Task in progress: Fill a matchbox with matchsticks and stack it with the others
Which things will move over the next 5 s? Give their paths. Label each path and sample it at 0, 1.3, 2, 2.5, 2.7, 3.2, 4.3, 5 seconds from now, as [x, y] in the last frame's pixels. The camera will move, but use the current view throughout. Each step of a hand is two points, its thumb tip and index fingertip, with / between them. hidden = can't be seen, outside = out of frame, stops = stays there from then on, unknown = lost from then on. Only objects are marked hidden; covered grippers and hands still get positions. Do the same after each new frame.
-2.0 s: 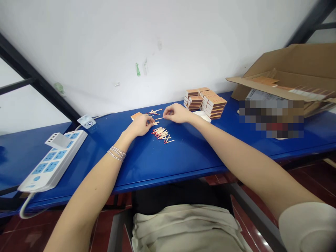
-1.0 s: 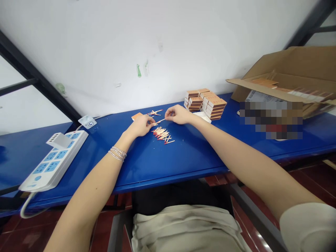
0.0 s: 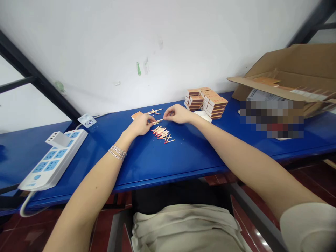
right hand: [165, 120]/[164, 120] [161, 121]/[159, 121] [161, 122]/[159, 122] [164, 125]/[162, 126] [161, 122]/[160, 122] [167, 119]/[163, 119] [162, 122]/[159, 123] [159, 122]/[157, 122]

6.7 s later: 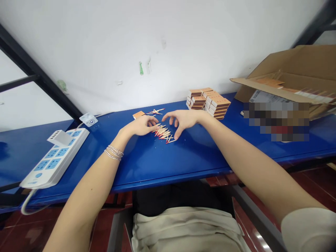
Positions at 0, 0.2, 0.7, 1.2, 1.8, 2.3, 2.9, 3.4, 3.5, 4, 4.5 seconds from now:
bunch of red-tipped matchsticks: [163, 133] [162, 132] [163, 133] [162, 131] [156, 127] [156, 128] [155, 125] [157, 125] [160, 126] [162, 130] [161, 134]
white matchbox tray: [205, 118] [205, 118] [205, 118] [196, 122] [170, 126] [165, 136] stops
left hand: [160, 128]/[159, 124] [158, 130]/[158, 126] [163, 127]/[161, 125] [169, 139]/[167, 122] [157, 130]/[157, 122] [156, 127]/[158, 126] [159, 123]/[159, 121] [162, 128]/[159, 126] [164, 129]/[161, 128] [166, 136]/[163, 132] [165, 137]/[161, 132]
right hand: [176, 140]/[163, 122] [167, 143]/[157, 124] [195, 123]/[196, 115] [192, 124]/[189, 123] [163, 127]/[162, 119] [161, 138]/[159, 128] [157, 125]/[158, 121] [161, 129]/[162, 126] [163, 131]/[163, 128] [167, 138]/[168, 131] [165, 139]/[165, 132]

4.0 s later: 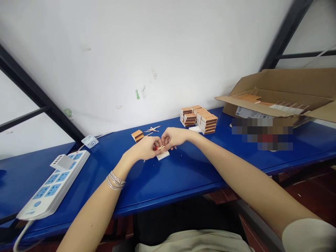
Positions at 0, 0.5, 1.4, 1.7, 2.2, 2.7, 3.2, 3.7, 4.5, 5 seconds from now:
bunch of red-tipped matchsticks: [160, 148] [159, 152] [156, 151] [157, 150] [159, 150] [160, 151] [160, 152] [159, 152] [160, 150] [153, 147]
white matchbox tray: [163, 155] [163, 155] [163, 155] [163, 155] [163, 155] [163, 155] [163, 155] [163, 155] [163, 153] [165, 142]
left hand: [164, 153]/[161, 149] [163, 155]/[160, 150] [149, 157]/[150, 157] [150, 154]/[150, 154] [154, 154]/[151, 153] [154, 154]/[153, 153] [154, 153]/[154, 152] [157, 163]/[150, 161] [160, 159]/[155, 157] [151, 154]/[146, 150]
right hand: [165, 156]/[165, 148] [164, 157]/[163, 150] [163, 153]/[161, 153] [164, 152]/[163, 148] [167, 151]/[165, 152] [167, 151]/[164, 150] [168, 151]/[166, 149] [170, 151]/[168, 151] [165, 164]/[160, 149] [166, 149]/[162, 140]

